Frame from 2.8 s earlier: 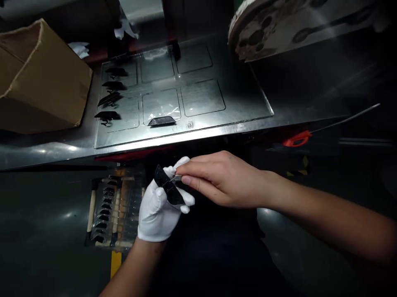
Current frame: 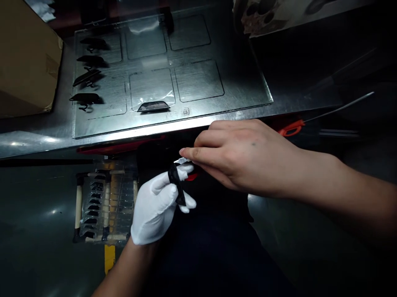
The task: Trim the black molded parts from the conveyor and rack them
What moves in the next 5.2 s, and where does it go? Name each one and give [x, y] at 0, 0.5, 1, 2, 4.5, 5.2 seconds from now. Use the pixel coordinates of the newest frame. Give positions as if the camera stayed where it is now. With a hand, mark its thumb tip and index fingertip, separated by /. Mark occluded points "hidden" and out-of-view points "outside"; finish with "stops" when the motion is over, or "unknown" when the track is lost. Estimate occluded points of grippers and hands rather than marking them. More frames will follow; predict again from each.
black molded part: [177, 185] [176, 186] [157, 170] [156, 172] [180, 151] [167, 154]
white-handled trimming knife: [182, 161] [186, 167] [185, 169] [183, 171] [252, 70] [252, 70]
orange air blow gun: [292, 129] [292, 129] [292, 129] [292, 129] [268, 176] [288, 126]
left hand: [175, 182]/[187, 170] [173, 179]/[188, 176] [152, 173]/[160, 160] [159, 173]/[156, 160] [191, 149]/[191, 148] [161, 155]/[161, 142]
right hand: [199, 160]/[186, 153] [178, 168]/[201, 164] unknown

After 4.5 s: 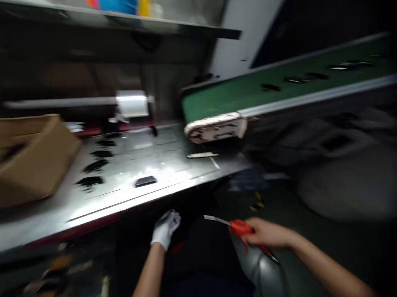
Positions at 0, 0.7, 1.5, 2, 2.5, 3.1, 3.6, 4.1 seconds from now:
black molded part: [165, 218] [157, 221] [139, 180] [144, 169] stops
black molded part: [145, 181] [145, 181] [145, 181] [145, 181] [145, 181] [145, 181] [151, 178] [135, 232]
white-handled trimming knife: [203, 155] [203, 155] [203, 155] [203, 155] [185, 156] [158, 170] [191, 158] [197, 159]
orange air blow gun: [242, 229] [238, 184] stops
left hand: [176, 213]/[175, 212] [152, 223]/[152, 211] [135, 221]/[134, 205] [133, 222]/[139, 213] unknown
right hand: [247, 240]/[247, 243] [217, 190]/[219, 190] [147, 184]/[150, 183] [164, 162]/[163, 161] [188, 157]/[185, 155] [168, 166]/[161, 167] [199, 161]/[196, 152] [149, 235]/[147, 240]

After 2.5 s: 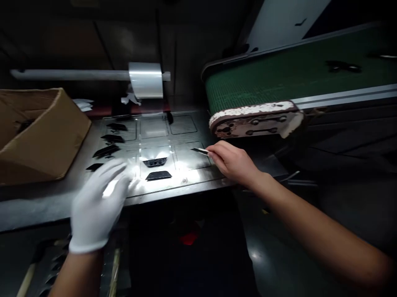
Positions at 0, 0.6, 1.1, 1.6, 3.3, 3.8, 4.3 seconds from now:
black molded part: [159, 175] [159, 175] [161, 173] [140, 234] hidden hidden hidden
white-handled trimming knife: [203, 152] [169, 164] [208, 154] [216, 155] stops
right hand: [208, 154]/[203, 150] [182, 162]/[173, 162] [219, 159]/[217, 147] [157, 243]/[154, 244] [161, 224]/[168, 232] [165, 223]/[173, 230] [179, 224]/[181, 230]

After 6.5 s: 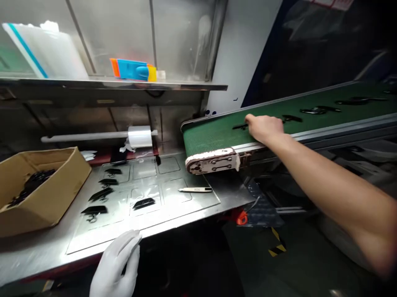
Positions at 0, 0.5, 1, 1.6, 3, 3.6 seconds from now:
black molded part: [242, 126] [221, 151] [185, 193] [157, 293] [165, 273] outside
left hand: [139, 252]/[141, 236] [168, 235]/[167, 204] [139, 277]/[142, 248] [147, 289]/[163, 264] [150, 279]/[174, 267] outside/[177, 283]

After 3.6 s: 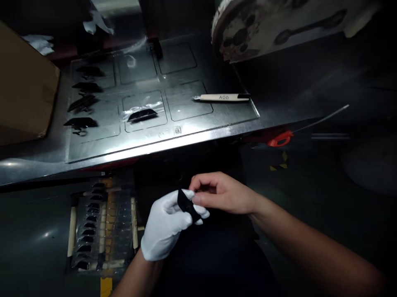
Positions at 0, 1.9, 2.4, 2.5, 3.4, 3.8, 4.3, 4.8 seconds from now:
black molded part: [188, 206] hidden [157, 192] [159, 195] [157, 196] [156, 196] [164, 195] [171, 195]
white-handled trimming knife: [221, 97] [215, 95] [173, 177] [171, 182] [171, 202] [171, 174] [167, 174] [174, 175]
right hand: [193, 200]/[192, 199] [221, 97]/[215, 89] [187, 181]/[175, 177] [178, 188]/[170, 185] [180, 202]/[164, 194] [184, 179]/[164, 168] [178, 177]/[163, 167] [192, 168]/[191, 176]

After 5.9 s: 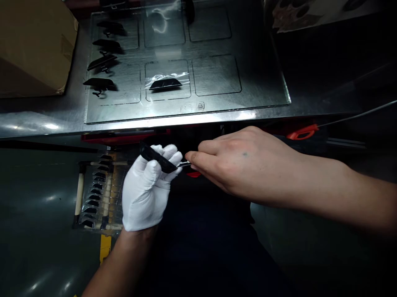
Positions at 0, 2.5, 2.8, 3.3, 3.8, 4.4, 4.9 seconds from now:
black molded part: [158, 159] [196, 156] [185, 153] [195, 157] [172, 147] [155, 55] [164, 58]
white-handled trimming knife: [185, 164] [262, 73] [262, 73] [262, 73] [262, 73] hidden hidden
orange air blow gun: [303, 132] [245, 161] [270, 171] [302, 130] [365, 111] hidden hidden
left hand: [155, 157]/[160, 148] [196, 156]/[194, 152] [190, 153]/[189, 149] [193, 156]/[193, 146] [178, 152]/[173, 141] [148, 134]/[160, 122] [152, 136]/[164, 128]
right hand: [203, 162]/[200, 161] [244, 172]/[243, 161] [272, 178]/[262, 167] [271, 135]/[274, 137] [196, 158]/[192, 154] [172, 64]/[176, 66] [206, 52]/[207, 56]

